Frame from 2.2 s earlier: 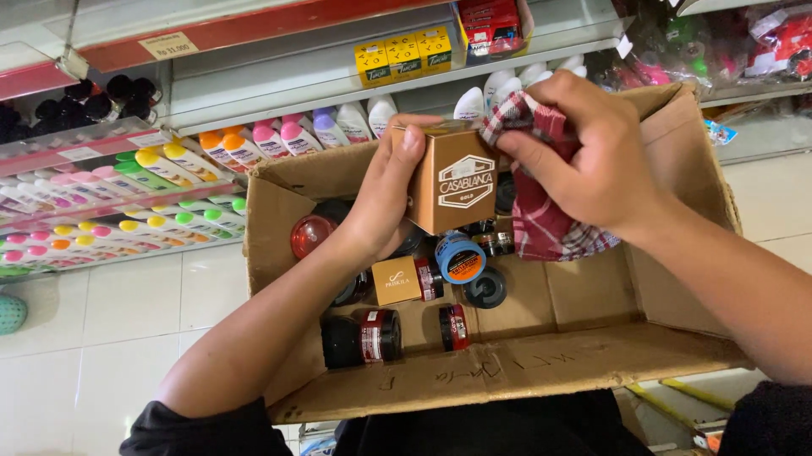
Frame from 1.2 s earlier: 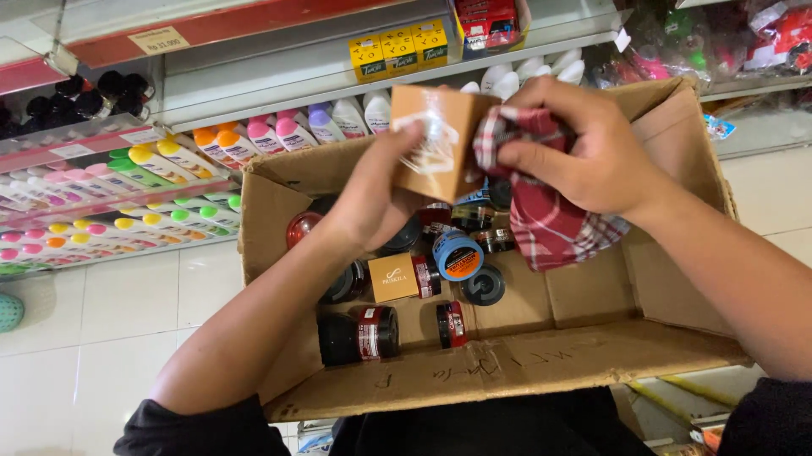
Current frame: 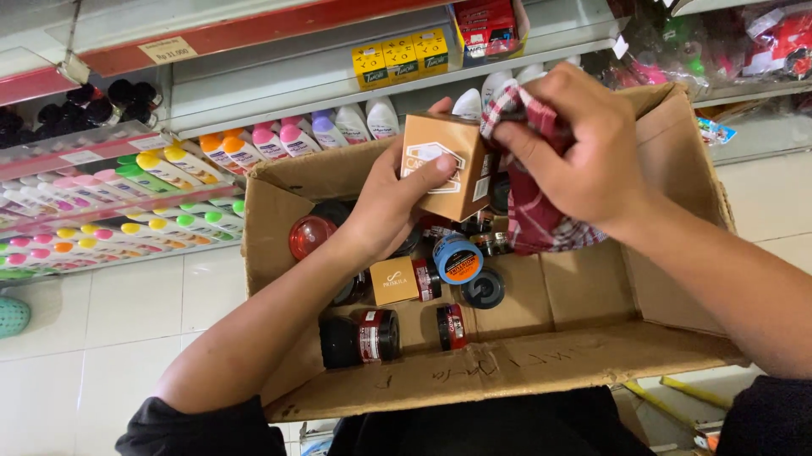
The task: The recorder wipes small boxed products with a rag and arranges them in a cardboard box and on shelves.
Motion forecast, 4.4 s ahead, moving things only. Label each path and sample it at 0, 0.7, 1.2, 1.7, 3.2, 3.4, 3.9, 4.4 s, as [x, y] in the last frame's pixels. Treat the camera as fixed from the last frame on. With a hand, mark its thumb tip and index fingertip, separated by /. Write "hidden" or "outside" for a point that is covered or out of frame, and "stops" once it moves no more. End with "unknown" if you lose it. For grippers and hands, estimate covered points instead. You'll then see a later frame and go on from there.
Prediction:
gold-brown Casablanca product box: [447, 166] [430, 160] [438, 158] [439, 147] [432, 146] [433, 131] [431, 162] [439, 171]
red and white plaid rag: [535, 180] [512, 212] [538, 180] [525, 201] [535, 190] [515, 226] [506, 242] [534, 194]
left hand: [448, 161]/[444, 103] [435, 156]/[422, 101] [426, 150]/[419, 118] [399, 128]/[423, 105] [408, 138]/[405, 93] [394, 143]/[397, 87] [415, 142]/[432, 92] [443, 160]/[439, 102]
right hand: [490, 149]/[520, 132] [470, 192]/[488, 161] [485, 153]/[511, 129] [481, 168]/[506, 145] [483, 171]/[498, 142] [475, 190]/[490, 158] [464, 247]/[462, 215] [484, 175]/[497, 153]

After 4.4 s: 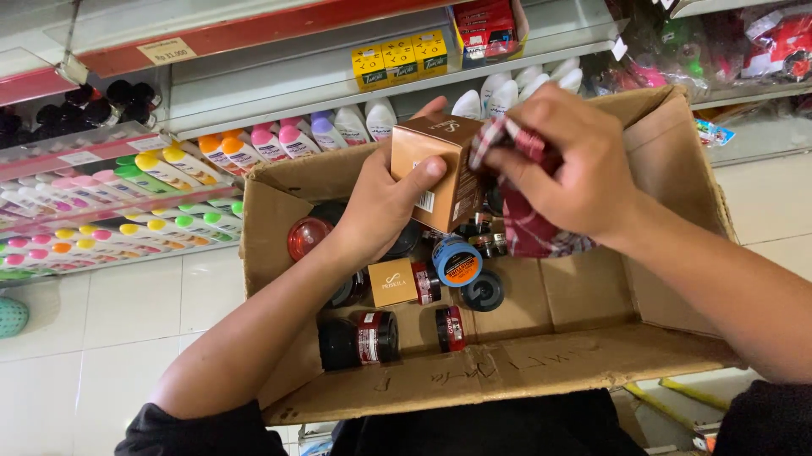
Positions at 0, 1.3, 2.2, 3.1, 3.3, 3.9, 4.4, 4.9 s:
gold-brown Casablanca product box: [438, 171] [433, 159] [444, 169] [431, 153] [444, 171] [441, 161] [437, 176] [443, 171]
red and white plaid rag: [533, 194] [528, 214] [536, 193] [502, 231] [533, 192] [507, 225] [525, 196] [501, 236]
left hand: [441, 160]/[438, 102] [424, 149]/[414, 88] [445, 196]/[427, 116] [395, 142]/[424, 119] [407, 148]/[442, 117] [442, 181]/[427, 112] [405, 144]/[429, 125] [406, 137]/[440, 107]
right hand: [483, 175]/[496, 153] [479, 174]/[507, 161] [491, 157]/[510, 137] [475, 212]/[483, 186] [497, 169]/[511, 143] [469, 209]/[481, 181] [489, 159]/[518, 150] [471, 203]/[488, 178]

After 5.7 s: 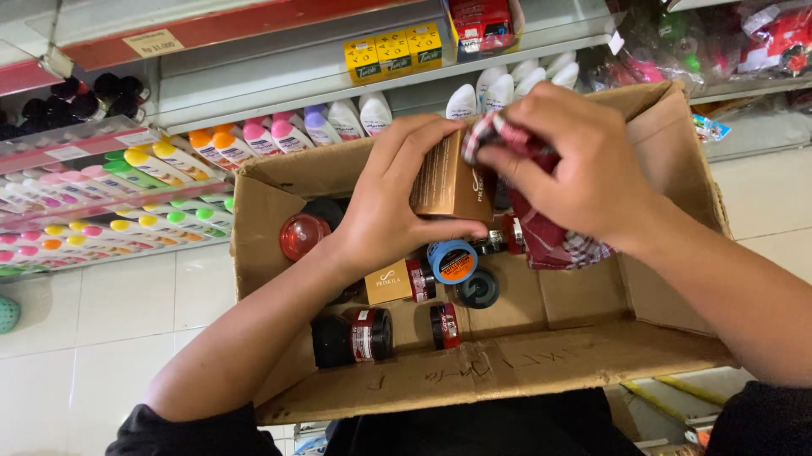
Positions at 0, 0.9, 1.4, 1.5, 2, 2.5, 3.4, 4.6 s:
gold-brown Casablanca product box: [454, 172] [442, 166] [444, 166] [444, 165] [433, 150] [422, 140] [419, 140] [422, 133]
red and white plaid rag: [539, 198] [528, 245] [543, 208] [539, 203] [547, 231] [529, 224] [484, 228] [503, 209]
left hand: [479, 233]/[457, 121] [452, 199]/[456, 119] [475, 217]/[436, 115] [474, 216]/[438, 117] [470, 204]/[421, 105] [377, 116]/[408, 104] [404, 128]/[440, 121] [376, 123]/[429, 106]
right hand: [483, 167]/[502, 143] [463, 208]/[481, 181] [481, 165]/[505, 144] [480, 156]/[501, 135] [475, 172]/[496, 150] [469, 185]/[490, 163] [448, 195]/[475, 183] [458, 177]/[484, 156]

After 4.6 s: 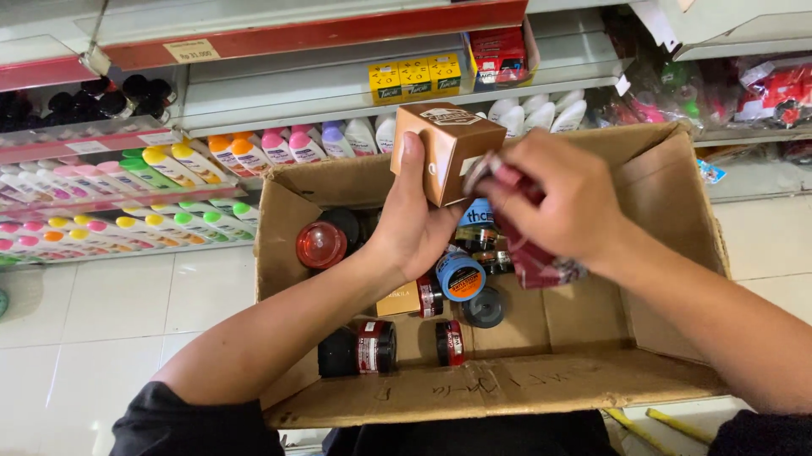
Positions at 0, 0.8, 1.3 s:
gold-brown Casablanca product box: [447, 152] [439, 136] [442, 103]
red and white plaid rag: [528, 228] [559, 229] [543, 327]
left hand: [405, 139]/[454, 127] [397, 122]/[427, 106] [412, 92]/[424, 69]
right hand: [481, 196]/[508, 177] [492, 178]/[514, 159] [495, 181]/[480, 119]

